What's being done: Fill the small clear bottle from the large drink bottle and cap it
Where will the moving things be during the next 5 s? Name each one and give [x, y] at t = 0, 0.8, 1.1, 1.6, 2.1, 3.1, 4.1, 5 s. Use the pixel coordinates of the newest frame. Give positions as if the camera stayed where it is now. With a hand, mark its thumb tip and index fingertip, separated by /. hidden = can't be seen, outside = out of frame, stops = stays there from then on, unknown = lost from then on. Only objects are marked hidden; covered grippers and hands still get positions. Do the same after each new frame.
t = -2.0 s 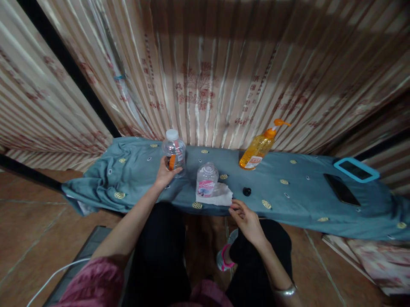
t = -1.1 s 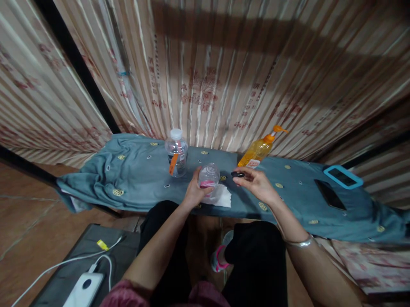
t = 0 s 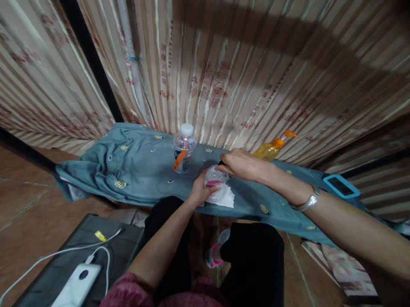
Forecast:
white paper tissue: [222, 197] [222, 197] [222, 197] [222, 197] [222, 197] [225, 192] [225, 177] [225, 183]
right hand: [217, 171]/[223, 168] [218, 173]/[222, 167] [218, 173]/[222, 166] [219, 172]/[224, 167] [219, 173]/[220, 167] [227, 191]/[229, 190] [220, 174]/[219, 171] [216, 182]/[219, 175]

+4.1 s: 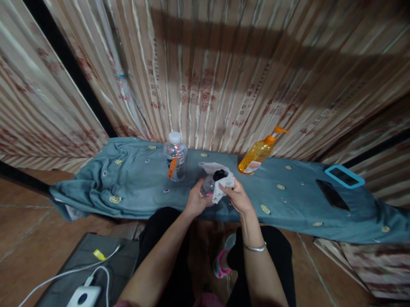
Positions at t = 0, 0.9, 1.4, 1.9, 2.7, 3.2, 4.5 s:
small clear bottle with pink label: [209, 187] [213, 183] [221, 188] [224, 188] [209, 182] [222, 184] [216, 178]
small black bottle cap: [219, 175] [217, 172] [225, 173] [227, 172] [204, 167] [228, 169] [219, 163]
white paper tissue: [220, 181] [221, 187] [221, 202] [221, 198] [220, 193] hidden [226, 209]
left hand: [220, 196]/[212, 182] [217, 201]/[211, 179] [211, 207]/[212, 183] [213, 209]/[214, 188] [221, 185]/[207, 173] [220, 186]/[215, 173] [221, 182]/[210, 167]
right hand: [213, 179]/[213, 176] [210, 188]/[214, 179] [207, 197]/[212, 187] unknown

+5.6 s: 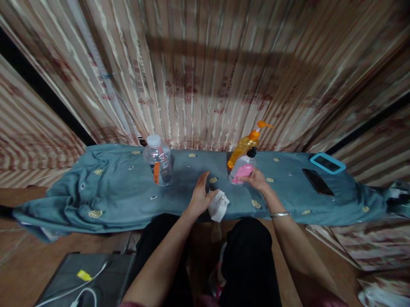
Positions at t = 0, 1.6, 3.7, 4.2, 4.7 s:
large clear drink bottle with white cap and orange handle: [159, 161] [189, 173] [188, 173] [194, 174] [196, 178]
white paper tissue: [218, 206] [217, 166] [203, 205] [195, 173] [207, 179]
left hand: [216, 191]/[211, 173] [198, 183]/[186, 172] [198, 177]/[186, 169] [202, 185]/[187, 167] [208, 192]/[197, 176]

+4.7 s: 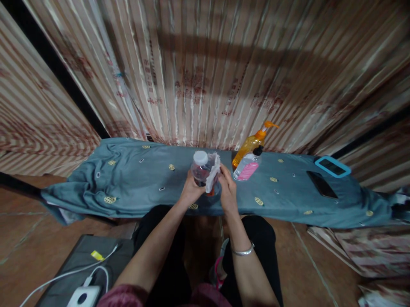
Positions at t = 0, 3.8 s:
large clear drink bottle with white cap and orange handle: [203, 173] [169, 160]
white paper tissue: [213, 173] [198, 191]
left hand: [214, 186]/[204, 171] [178, 165]/[159, 153]
right hand: [215, 174]/[215, 166] [233, 200]/[238, 191]

